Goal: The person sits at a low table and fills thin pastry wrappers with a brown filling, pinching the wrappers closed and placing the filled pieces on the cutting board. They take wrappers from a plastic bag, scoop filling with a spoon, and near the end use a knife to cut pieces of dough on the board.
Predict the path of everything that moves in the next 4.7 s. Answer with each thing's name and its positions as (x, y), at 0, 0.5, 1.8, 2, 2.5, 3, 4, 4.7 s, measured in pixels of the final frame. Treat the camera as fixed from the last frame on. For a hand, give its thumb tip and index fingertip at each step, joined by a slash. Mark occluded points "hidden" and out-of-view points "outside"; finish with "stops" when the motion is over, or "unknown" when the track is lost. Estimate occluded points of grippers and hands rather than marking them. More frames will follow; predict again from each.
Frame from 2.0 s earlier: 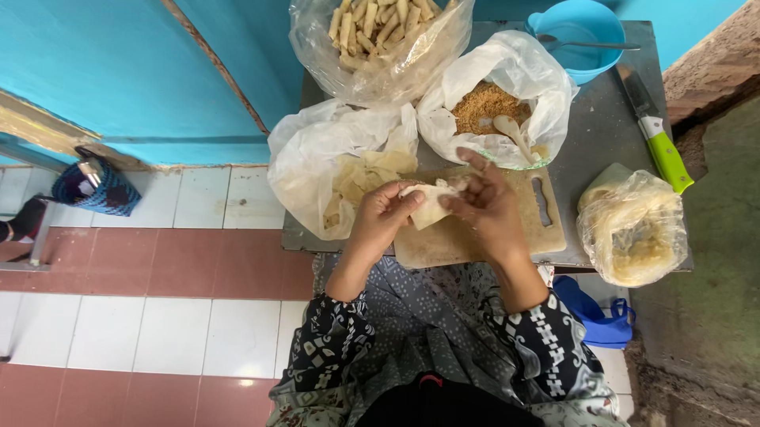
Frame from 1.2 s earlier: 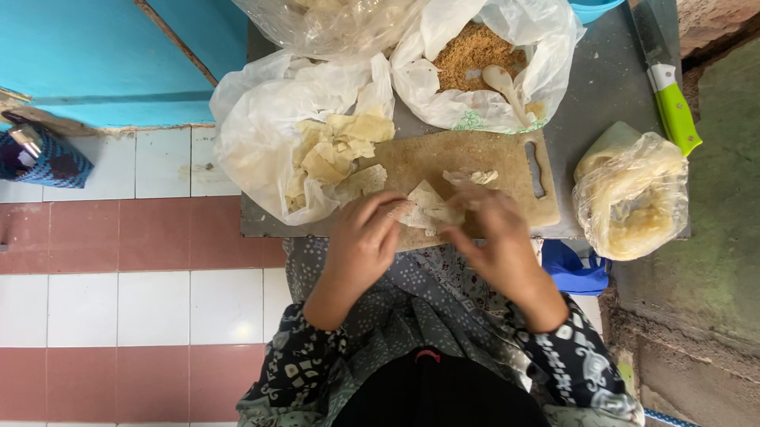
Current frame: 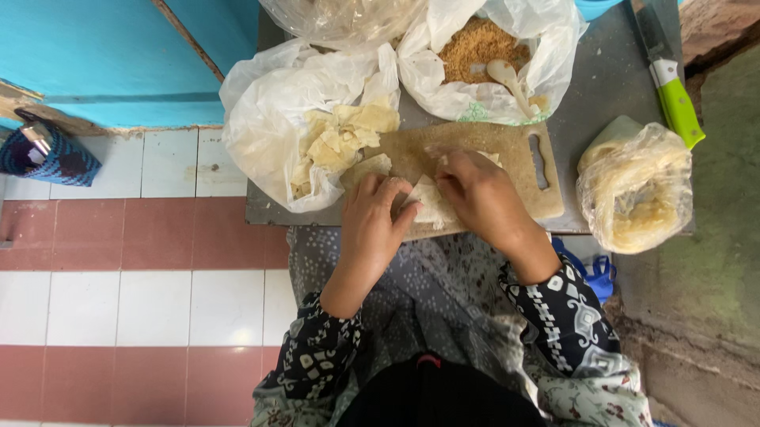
thin pastry wrapper: (430, 203) (429, 204) (454, 174) (437, 156) (458, 198) (428, 193) (445, 193) (424, 203)
torn wrapper scrap: hidden hidden (498, 146) (500, 146) (519, 153) hidden hidden hidden
left hand: (417, 206)/(406, 191) (413, 205)/(405, 185) (438, 165)/(432, 160) (424, 159)/(412, 151) (450, 192)/(448, 165) (413, 204)/(411, 177) (424, 203)/(416, 205) (404, 189)/(406, 178)
right hand: (437, 183)/(433, 153) (433, 187)/(416, 144) (514, 151)/(517, 133) (521, 151)/(527, 130) (537, 158)/(544, 132) (435, 234)/(425, 206) (454, 220)/(455, 191) (445, 212)/(444, 179)

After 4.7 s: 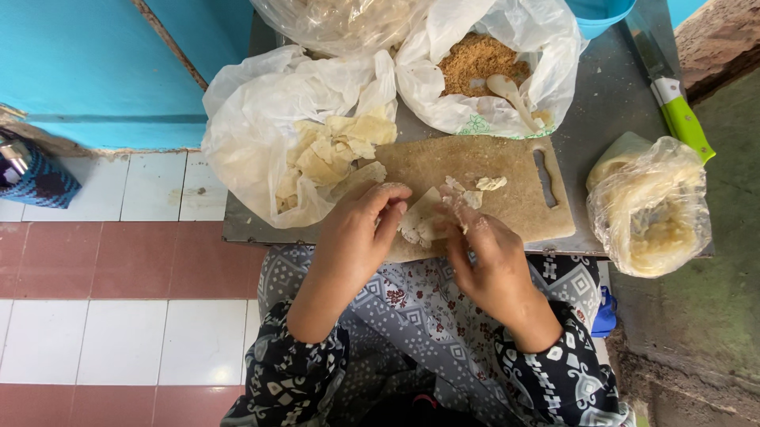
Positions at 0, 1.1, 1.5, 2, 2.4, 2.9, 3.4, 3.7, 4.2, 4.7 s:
thin pastry wrapper: (425, 218) (423, 219) (417, 225) (436, 225) (429, 238) stops
left hand: (403, 204)/(405, 193) (405, 228)/(404, 204) (406, 233)/(406, 203) (400, 259)/(410, 236) (384, 255)/(379, 227) (279, 331)/(278, 334) (334, 357)/(332, 361) (333, 304)/(332, 308) (332, 279)/(334, 281) (320, 345)/(322, 341)
right hand: (447, 231)/(447, 193) (450, 217)/(457, 196) (431, 227)/(435, 197) (474, 254)/(491, 224) (586, 359)/(605, 344) (522, 382)/(521, 366) (500, 375)/(497, 367) (500, 363)/(501, 363) (506, 359)/(505, 365) (507, 356)/(503, 363)

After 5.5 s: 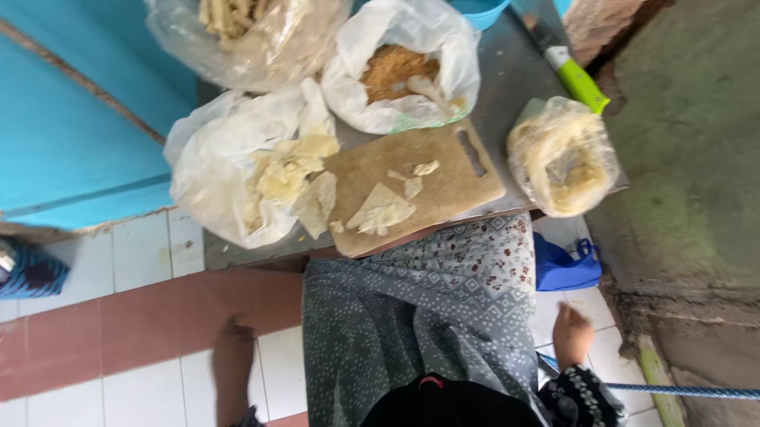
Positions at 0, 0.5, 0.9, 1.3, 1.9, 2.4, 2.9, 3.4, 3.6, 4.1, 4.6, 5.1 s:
left hand: (250, 323)/(245, 307) (377, 244)/(369, 230) (375, 221)/(361, 204) (373, 222)/(358, 201) (391, 229)/(376, 206) (387, 245)/(376, 213) (388, 249)/(377, 218) (372, 229)/(371, 212) (364, 215)/(362, 208) (361, 230)/(359, 216) (363, 229)/(360, 215) (361, 221)/(346, 206)
right hand: (561, 286)/(558, 292) (580, 180)/(557, 161) (558, 173)/(526, 162) (574, 161)/(558, 153) (430, 199)/(398, 180) (415, 199)/(387, 179) (413, 210)/(377, 187) (478, 113)/(490, 71) (494, 105)/(472, 75) (570, 237)/(570, 180) (545, 221)/(558, 218) (448, 119)/(442, 90)

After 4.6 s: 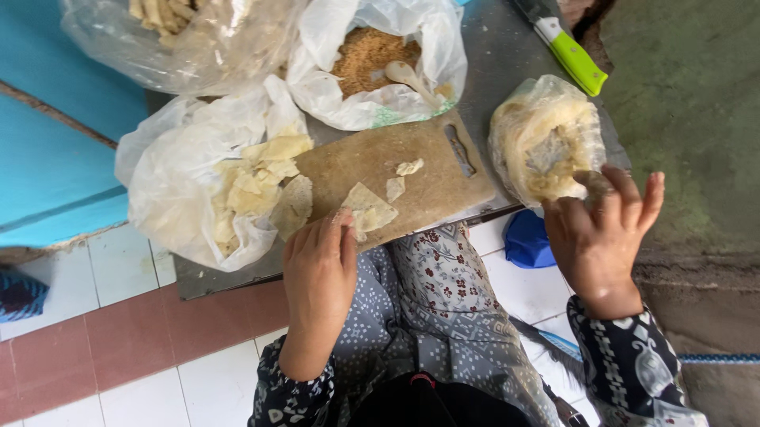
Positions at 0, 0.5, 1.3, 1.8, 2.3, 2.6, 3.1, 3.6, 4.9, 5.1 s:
white plastic spoon: (407, 78) (402, 70) (393, 56) (401, 65) (398, 151) (383, 196) (366, 213) (382, 74) stops
left hand: (351, 230)/(346, 215) (348, 221)/(330, 206) (351, 217)/(341, 211) (349, 213)/(334, 213) (341, 215)/(334, 216) (341, 211)/(335, 211) (342, 206)/(337, 206) (358, 213)/(358, 202) (361, 212)/(353, 201) (364, 217)/(359, 208)
right hand: (546, 205)/(561, 201) (435, 100)/(426, 68) (429, 40)/(425, 46) (444, 51)/(439, 55) (455, 136)/(450, 136) (438, 189)/(434, 186) (416, 262)/(398, 244) (413, 100)/(404, 76) (381, 207)/(370, 195) (392, 221)/(369, 196)

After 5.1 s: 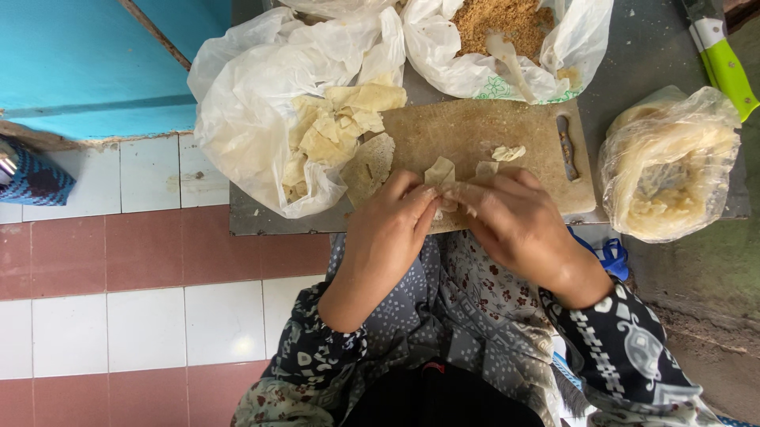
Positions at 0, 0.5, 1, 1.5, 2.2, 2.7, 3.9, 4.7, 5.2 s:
thin pastry wrapper: (441, 185) (438, 183) (442, 180) (439, 192) (439, 201) (442, 197) (437, 182) hidden hidden
white plastic bag of wrappers: (292, 109) (292, 109) (292, 109) (292, 109) (292, 109) (292, 109) (292, 109) (296, 93) (295, 92)
left hand: (435, 205)/(431, 194) (426, 214)/(429, 195) (434, 194)/(427, 187) (429, 214)/(420, 203) (421, 226)/(426, 209) (433, 221)/(437, 195) (373, 186)/(348, 145) (301, 156)/(256, 118) (240, 169)/(228, 165)
right hand: (466, 218)/(454, 187) (452, 196)/(465, 174) (450, 194)/(466, 163) (443, 214)/(452, 187) (450, 208)/(466, 178) (445, 218)/(456, 190) (451, 200)/(458, 150) outside (289, 154)/(259, 122)

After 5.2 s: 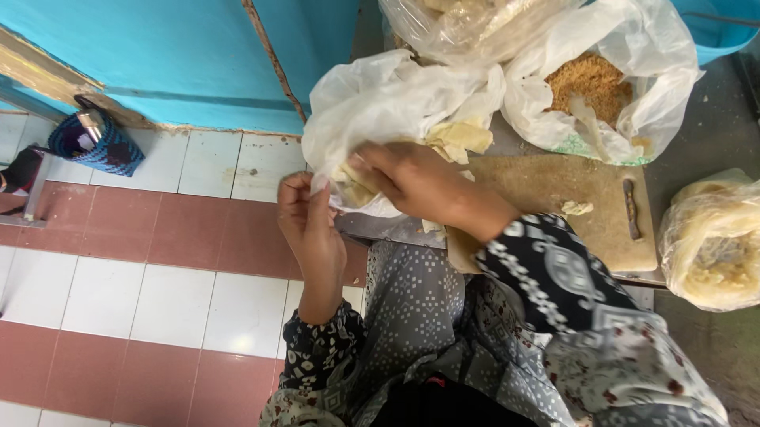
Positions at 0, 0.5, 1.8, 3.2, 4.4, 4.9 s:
thin pastry wrapper: hidden hidden hidden (560, 210) (488, 164) hidden
thin pastry wrapper: hidden hidden hidden hidden (449, 134) (486, 178)
left hand: (326, 184)/(316, 178) (338, 187)/(350, 155) (366, 185)/(358, 165) (446, 191)/(447, 172) (392, 203)/(395, 193) (478, 187)/(471, 158)
right hand: (374, 179)/(356, 148) (425, 128)/(425, 94) (472, 138)/(452, 125) (588, 202)/(617, 178) (462, 121)/(456, 114) (507, 179)/(510, 144)

